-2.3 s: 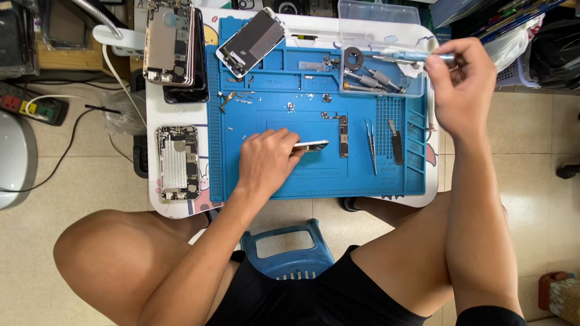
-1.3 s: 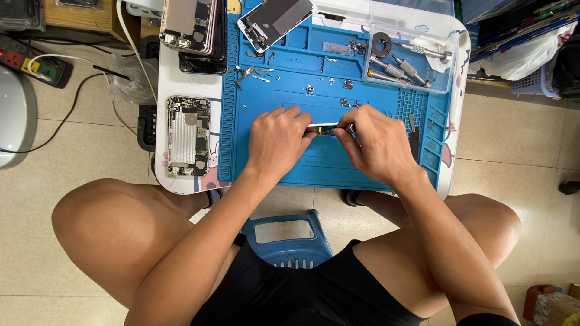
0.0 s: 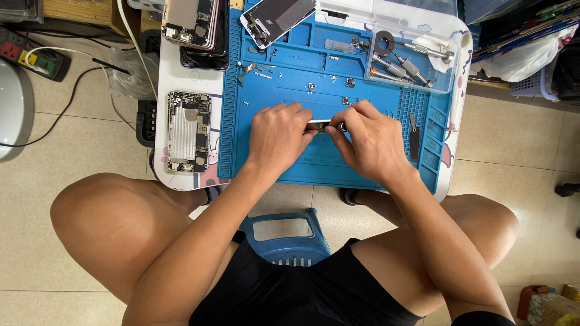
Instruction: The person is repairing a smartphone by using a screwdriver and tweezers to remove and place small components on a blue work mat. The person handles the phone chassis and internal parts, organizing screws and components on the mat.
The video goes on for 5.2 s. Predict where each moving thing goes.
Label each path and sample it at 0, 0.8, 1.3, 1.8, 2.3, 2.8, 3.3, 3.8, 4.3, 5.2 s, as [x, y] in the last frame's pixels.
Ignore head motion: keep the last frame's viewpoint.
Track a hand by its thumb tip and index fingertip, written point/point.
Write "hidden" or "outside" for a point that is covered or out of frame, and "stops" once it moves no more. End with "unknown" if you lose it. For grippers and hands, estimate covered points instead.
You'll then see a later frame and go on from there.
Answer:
right hand: [333, 123]/[336, 126] [332, 125]/[335, 127] [332, 124]/[333, 123] [331, 116]/[329, 117] [331, 117]/[326, 115] [327, 115]/[328, 113] [328, 114]/[328, 111] [332, 120]/[328, 113] [328, 115]/[328, 109] [333, 120]/[331, 116]

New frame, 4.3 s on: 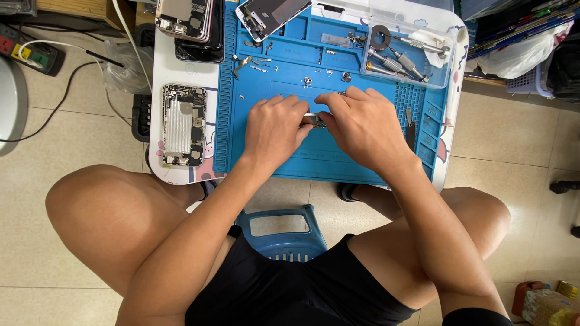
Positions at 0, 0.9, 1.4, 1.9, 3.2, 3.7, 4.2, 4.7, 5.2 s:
light blue precision screwdriver: hidden hidden hidden hidden hidden hidden [365, 108] [442, 62] [409, 60]
right hand: [324, 109]/[324, 102] [329, 113]/[327, 109] [325, 114]/[329, 115] [322, 111]/[331, 115] [321, 97]/[325, 96] [322, 102]/[323, 99] [369, 97]/[366, 98] [441, 64]/[441, 54] [412, 63]/[410, 54]

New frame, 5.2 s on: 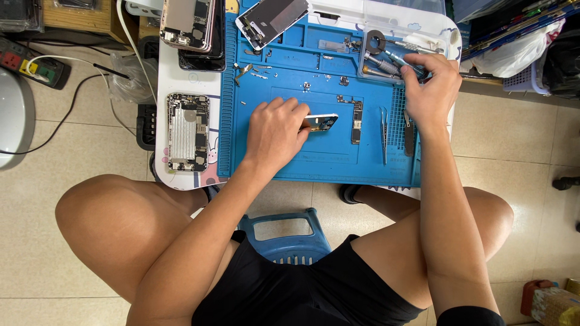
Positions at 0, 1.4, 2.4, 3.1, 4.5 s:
metal tweezers: [384, 135] [393, 117] [383, 72] [367, 68] [372, 106]
left hand: [303, 123]/[300, 122] [303, 129]/[304, 119] [302, 128]/[303, 120] [301, 129]/[303, 120] [315, 112]/[315, 111]
right hand: [407, 66]/[404, 57] [400, 88]/[390, 82] [370, 69]/[369, 66] [358, 65]/[359, 63] [349, 110]/[350, 106]

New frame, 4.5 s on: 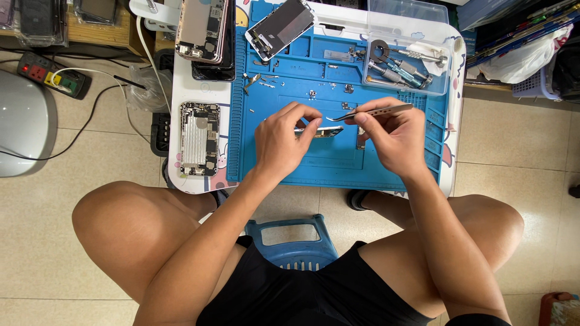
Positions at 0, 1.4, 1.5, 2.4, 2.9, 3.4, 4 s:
metal tweezers: [373, 113] [362, 133] [362, 133] [358, 129] [361, 121] [380, 132] [346, 156]
right hand: [353, 118]/[354, 113] [343, 128]/[342, 131] [343, 127]/[341, 132] [343, 129]/[339, 129] [343, 120]/[343, 117] [360, 130]/[360, 126] [336, 148]/[335, 146]

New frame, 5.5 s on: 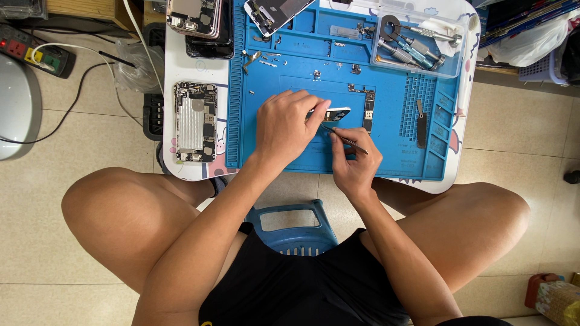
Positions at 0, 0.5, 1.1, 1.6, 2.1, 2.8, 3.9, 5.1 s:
light blue precision screwdriver: [413, 53] [413, 53] [413, 53] [413, 53] [421, 49] [377, 108] [338, 115] [337, 115]
metal tweezers: [347, 141] [331, 158] [324, 155] stops
left hand: [330, 102]/[322, 109] [329, 102]/[322, 109] [332, 105]/[323, 110] [312, 121]/[323, 107] stops
right hand: [337, 132]/[336, 131] [325, 159]/[319, 158] [336, 156]/[325, 164] [453, 58]/[448, 55] [427, 57]/[430, 53] [369, 110]/[370, 105] [331, 114]/[332, 114] [331, 112]/[333, 114]

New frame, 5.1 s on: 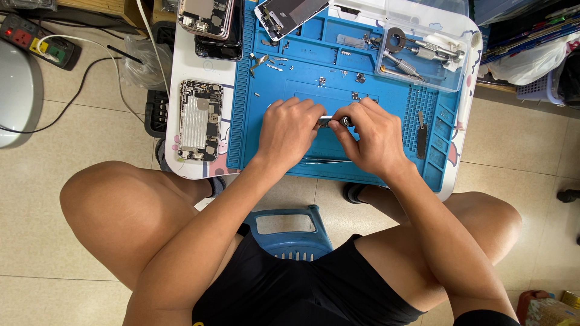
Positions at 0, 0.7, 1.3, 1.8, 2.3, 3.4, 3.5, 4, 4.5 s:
light blue precision screwdriver: [343, 121] [373, 109] [373, 103] [373, 103] [374, 105] [340, 123] [340, 122] [340, 123] hidden
left hand: [316, 123]/[319, 116] [327, 136]/[338, 111] [333, 118]/[335, 115] [332, 117]/[336, 114] [322, 120]/[329, 111] [310, 125]/[320, 113] [311, 124]/[319, 113] [310, 120]/[319, 111] [307, 119]/[304, 124]
right hand: [335, 119]/[337, 120] [392, 96]/[381, 100] [397, 95]/[382, 97] [396, 94]/[383, 96] [398, 94]/[385, 98] [333, 119]/[334, 121] [332, 119]/[334, 120] [331, 114]/[330, 112] [326, 109]/[323, 108]

